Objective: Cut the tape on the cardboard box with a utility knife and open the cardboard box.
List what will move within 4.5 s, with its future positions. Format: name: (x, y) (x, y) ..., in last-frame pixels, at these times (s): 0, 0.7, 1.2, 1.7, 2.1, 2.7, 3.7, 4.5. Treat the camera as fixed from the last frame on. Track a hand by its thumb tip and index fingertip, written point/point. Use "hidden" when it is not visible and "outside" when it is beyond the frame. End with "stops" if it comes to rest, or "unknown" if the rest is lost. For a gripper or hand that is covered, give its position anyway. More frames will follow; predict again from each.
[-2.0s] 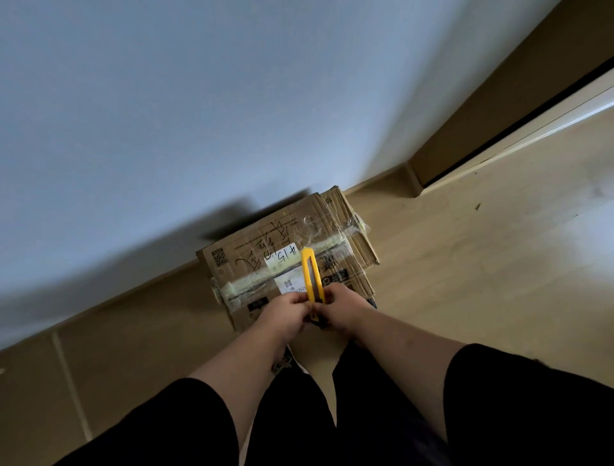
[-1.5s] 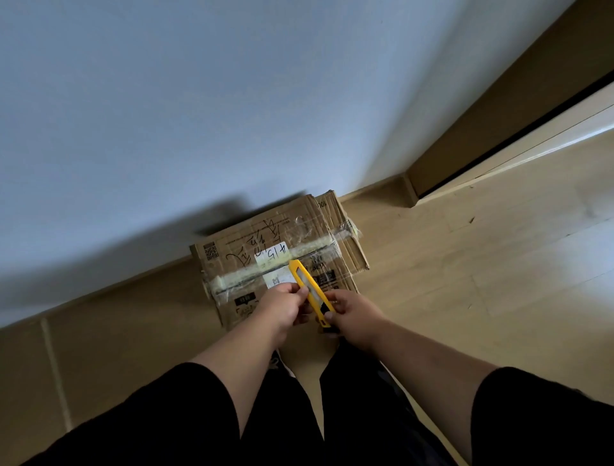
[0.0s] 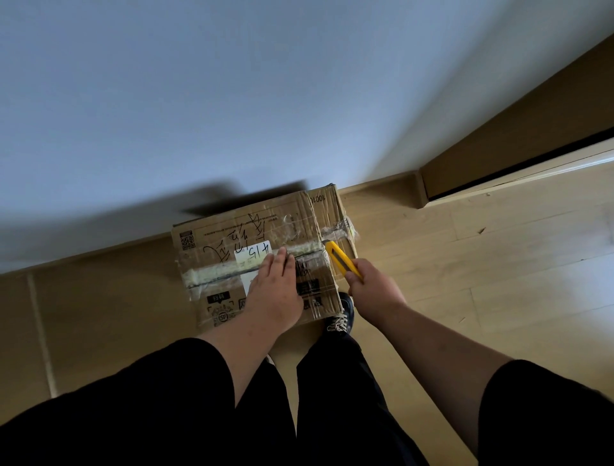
yellow utility knife: (344, 263) (342, 260) (349, 270) (347, 268) (347, 269) (352, 288) (249, 291) (172, 310)
cardboard box with white shipping label: (256, 261) (256, 263) (256, 263) (257, 262) (258, 264) (256, 265) (262, 267) (246, 274)
left hand: (296, 289)/(288, 247) (302, 298)/(289, 252) (307, 305)/(288, 253) (302, 300)/(288, 251) (306, 304)/(288, 253) (306, 304)/(287, 252) (207, 326)/(177, 294) (166, 282)/(178, 287)
right hand: (349, 271)/(348, 267) (352, 267)/(351, 268) (359, 277)/(359, 279) (357, 277)/(357, 276) (359, 280)/(358, 279) (363, 300)/(360, 298) (256, 302)/(252, 283) (170, 333)/(182, 298)

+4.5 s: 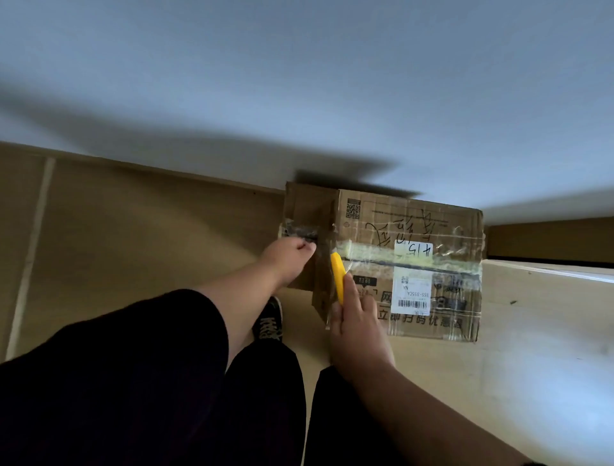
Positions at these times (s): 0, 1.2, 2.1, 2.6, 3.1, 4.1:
yellow utility knife: (339, 276) (325, 276) (339, 321) (368, 272) (360, 260) (394, 263)
left hand: (315, 241)/(312, 251) (345, 216)/(332, 227) (338, 225)/(334, 222) (353, 292)/(337, 267) (351, 275)/(343, 268) (349, 274)/(337, 279)
right hand: (335, 300)/(349, 268) (311, 290)/(337, 265) (331, 341)/(343, 318) (399, 294)/(381, 261) (393, 275)/(373, 244) (436, 287)/(416, 255)

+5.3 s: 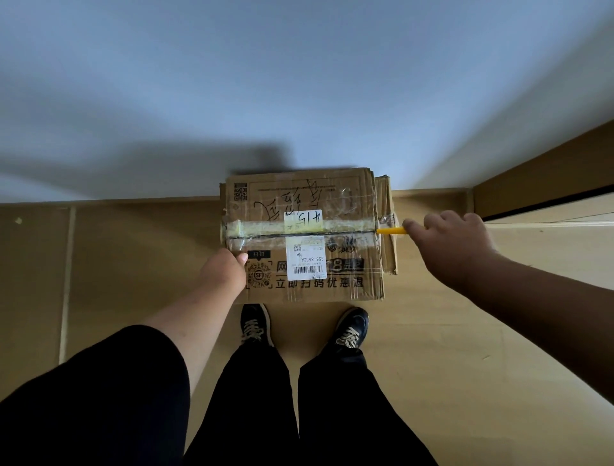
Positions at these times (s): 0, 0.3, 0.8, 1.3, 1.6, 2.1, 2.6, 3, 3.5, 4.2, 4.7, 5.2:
yellow utility knife: (394, 231) (403, 231) (375, 242) (403, 247) (384, 252) (384, 235) (386, 250) hidden hidden hidden hidden hidden
cardboard box with white shipping label: (303, 235) (303, 234) (305, 238) (305, 233) (309, 228) (311, 227) (305, 237) (302, 241) (298, 247) (301, 237) (296, 236) (292, 238)
left hand: (241, 251)/(228, 265) (249, 256)/(235, 245) (296, 257)/(283, 232) (337, 248)/(331, 228) (342, 246)/(332, 235) (352, 243)/(333, 239) (314, 265)/(308, 247) (291, 306)/(258, 299) (285, 289)/(255, 301) (295, 317)/(300, 264) (274, 274)/(267, 272) (181, 247)/(190, 223)
right hand: (425, 239)/(405, 212) (421, 238)/(415, 224) (391, 258)/(380, 241) (403, 252)/(406, 255) (384, 256)/(390, 251) (387, 225)/(391, 219) (350, 234)/(349, 177) (349, 231)/(341, 181) (355, 190)/(350, 169) (317, 200)/(333, 163) (309, 222)/(331, 169) (415, 196)/(417, 175)

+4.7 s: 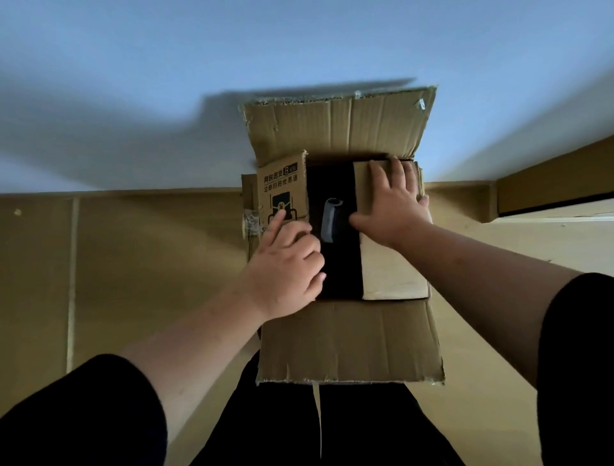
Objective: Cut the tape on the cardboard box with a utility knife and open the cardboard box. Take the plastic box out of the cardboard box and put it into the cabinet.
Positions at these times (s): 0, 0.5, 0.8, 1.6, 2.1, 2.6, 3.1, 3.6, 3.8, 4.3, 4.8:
cardboard box with white shipping label: (341, 233) (339, 235) (339, 235) (344, 244) (334, 254) stops
clear plastic box: (335, 220) (335, 220) (335, 220) (335, 220) (376, 223) (365, 209) (344, 213) hidden hidden hidden hidden
left hand: (320, 274)/(311, 272) (217, 244)/(225, 218) (275, 262)/(235, 229) (271, 270)/(260, 244) (335, 249)/(327, 225) (336, 239)/(330, 229) (315, 243)/(315, 224) (252, 295)/(264, 263) (133, 341)/(172, 315) outside outside
right hand: (352, 217)/(376, 160) (478, 191)/(478, 168) (435, 227)/(462, 207) (415, 267)/(429, 246) (363, 258)/(376, 233) (365, 244)/(371, 246) (380, 251)/(383, 246) (419, 302)/(415, 267) (390, 350)/(381, 294) outside outside

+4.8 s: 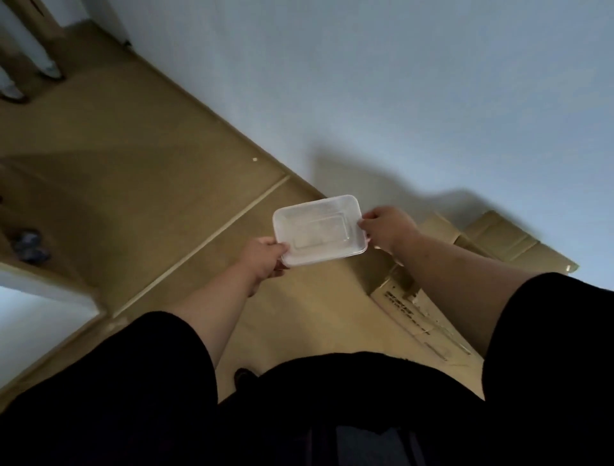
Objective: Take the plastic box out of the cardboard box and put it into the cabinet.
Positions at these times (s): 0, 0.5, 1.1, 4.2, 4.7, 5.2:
clear plastic box: (319, 231) (125, 197) (44, 131) hidden hidden outside
left hand: (288, 246)/(289, 250) (100, 223)/(103, 228) (28, 164)/(34, 170) unknown
right hand: (360, 224)/(360, 230) (174, 181)/(173, 185) (71, 113)/(77, 117) unknown

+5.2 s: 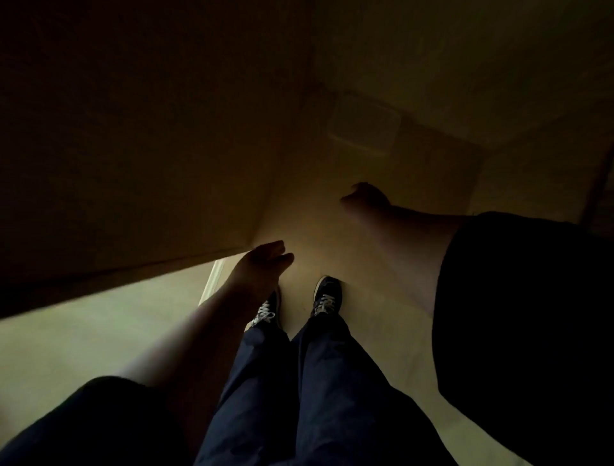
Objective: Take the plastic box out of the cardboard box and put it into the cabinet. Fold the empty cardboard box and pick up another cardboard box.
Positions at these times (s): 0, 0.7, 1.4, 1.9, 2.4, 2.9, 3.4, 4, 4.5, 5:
left hand: (285, 264)/(281, 247) outside outside outside outside outside outside outside outside outside
right hand: (348, 206)/(352, 193) outside/(100, 393) outside outside outside outside outside outside outside outside

